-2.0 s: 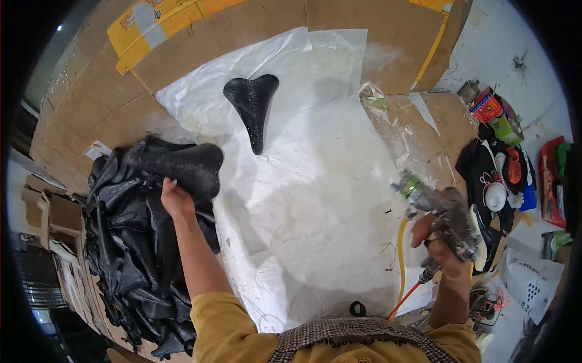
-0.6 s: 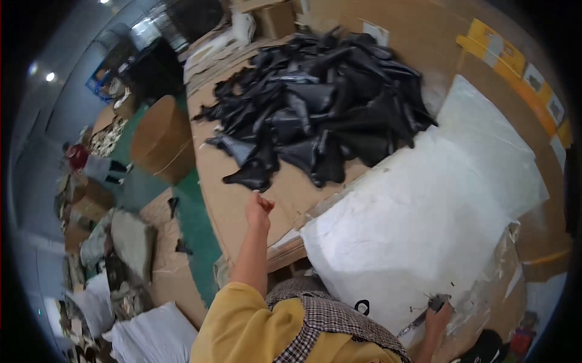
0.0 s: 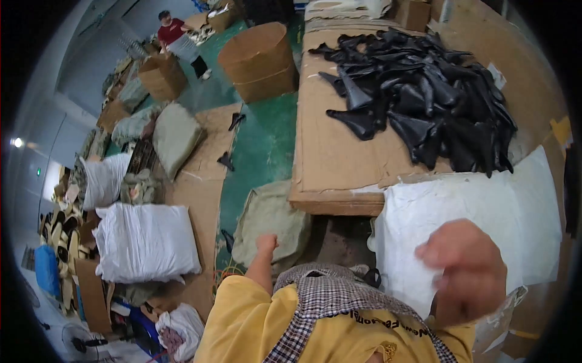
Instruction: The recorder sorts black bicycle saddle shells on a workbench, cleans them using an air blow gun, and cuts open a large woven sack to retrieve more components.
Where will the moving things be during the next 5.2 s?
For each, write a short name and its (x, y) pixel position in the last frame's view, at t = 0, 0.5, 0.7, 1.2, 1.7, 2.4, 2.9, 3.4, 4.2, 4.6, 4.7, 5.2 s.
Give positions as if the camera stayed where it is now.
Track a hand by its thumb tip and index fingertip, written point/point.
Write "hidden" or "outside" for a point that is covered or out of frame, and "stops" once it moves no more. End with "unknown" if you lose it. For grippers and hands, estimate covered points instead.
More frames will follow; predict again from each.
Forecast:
large green woven sack: (271, 222) (271, 222) (271, 222) (267, 218) (277, 227) (260, 232) (255, 246) (263, 247) (242, 224) (267, 227) (271, 227) (278, 231)
left hand: (281, 234)/(280, 236) (247, 272)/(249, 274) (252, 281)/(253, 282) (250, 276)/(249, 278) (240, 260)/(239, 263) (235, 292)/(241, 288) (227, 301)/(226, 296) (230, 305)/(233, 299) (230, 272)/(235, 264) (281, 237)/(287, 235) (297, 238)/(300, 237) (268, 257)/(277, 255)
right hand: (437, 282)/(443, 276) (166, 297)/(137, 284) (217, 247)/(210, 244) (283, 199)/(282, 195) (282, 193)/(281, 191) (309, 186)/(306, 189) (320, 188)/(321, 188) (265, 222)/(265, 219) (280, 180)/(278, 185) (292, 213)/(300, 214) (292, 215)/(303, 222) (303, 219)/(302, 221)

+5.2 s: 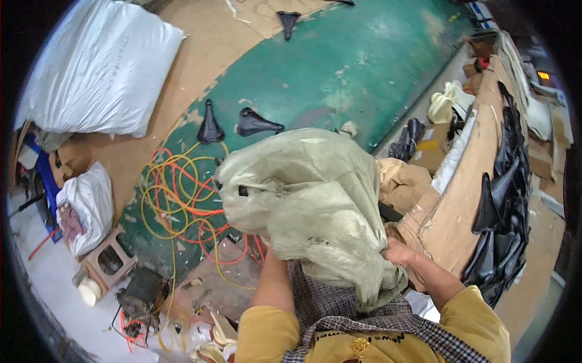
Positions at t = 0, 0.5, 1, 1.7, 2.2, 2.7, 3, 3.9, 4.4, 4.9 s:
large green woven sack: (309, 204) (273, 239) hidden hidden (466, 277) (475, 275) (470, 267) (469, 285) (474, 309) (491, 278)
yellow utility knife: hidden hidden hidden hidden hidden hidden hidden hidden outside (481, 344)
left hand: (268, 228)/(281, 228) (264, 187)/(277, 186) unknown
right hand: (378, 255)/(367, 245) (334, 258)/(311, 232) unknown

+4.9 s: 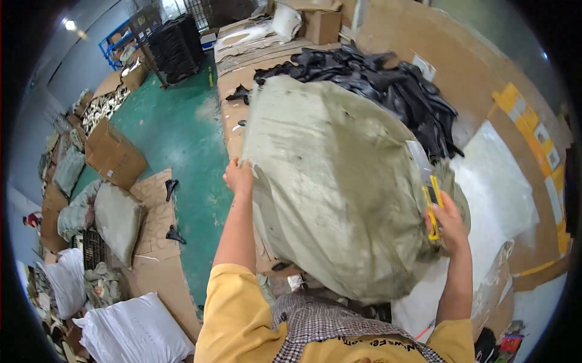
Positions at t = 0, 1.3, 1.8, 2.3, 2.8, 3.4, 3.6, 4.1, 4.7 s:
large green woven sack: (341, 186) (326, 175) (330, 184) (322, 181) (349, 197) (357, 219) (364, 220) (367, 224) (372, 239)
yellow utility knife: (431, 200) (358, 174) (264, 133) (371, 193) (329, 165) (361, 218) (370, 253) (350, 263) (371, 288)
left hand: (249, 162)/(240, 158) (246, 162)/(243, 160) (273, 161)/(270, 156) (261, 182)/(259, 161) (299, 212)/(297, 206) (310, 257)/(310, 239) (309, 277)/(303, 272) (329, 285)/(323, 273) (349, 318)/(345, 311)
right hand: (435, 208)/(432, 195) (379, 189)/(364, 178) (286, 140)/(274, 133) (385, 194)/(371, 186) (346, 178)/(339, 168) (375, 234)/(370, 220) (385, 261)/(379, 251) (370, 268)/(365, 258) (388, 297)/(383, 287)

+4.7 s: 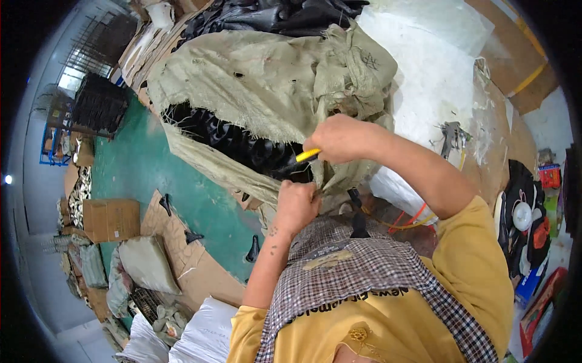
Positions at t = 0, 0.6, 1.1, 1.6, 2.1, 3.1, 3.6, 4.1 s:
large green woven sack: (273, 113) (285, 119) (284, 145) (289, 154) (293, 146) (276, 104) (223, 104) (206, 100)
yellow utility knife: (306, 157) (346, 159) (441, 155) (381, 211) (367, 176) (373, 93) (159, 75) (156, 97)
left hand: (315, 202)/(306, 197) (327, 221)/(329, 216) (315, 244)/(315, 240) (301, 256)/(306, 250) (293, 216)/(287, 195) (284, 51)/(283, 53) (173, 113)/(166, 109) (160, 120)/(160, 119)
right hand: (331, 156)/(321, 149) (376, 160)/(366, 151) (447, 172)/(444, 153) (395, 216)/(390, 204) (363, 201)/(372, 171) (364, 98)/(360, 99) (168, 74)/(162, 66) (161, 85)/(157, 93)

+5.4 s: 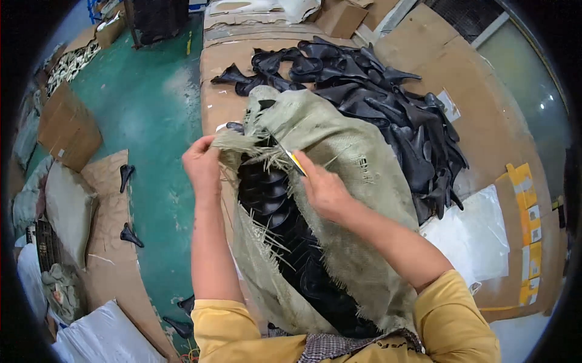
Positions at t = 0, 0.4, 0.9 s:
yellow utility knife: (295, 162) (279, 143) (332, 118)
left hand: (226, 143)/(227, 137) (174, 170)/(176, 163) (252, 156)/(244, 121)
right hand: (295, 178)/(291, 150) (307, 161)/(295, 134) (340, 141)/(337, 107)

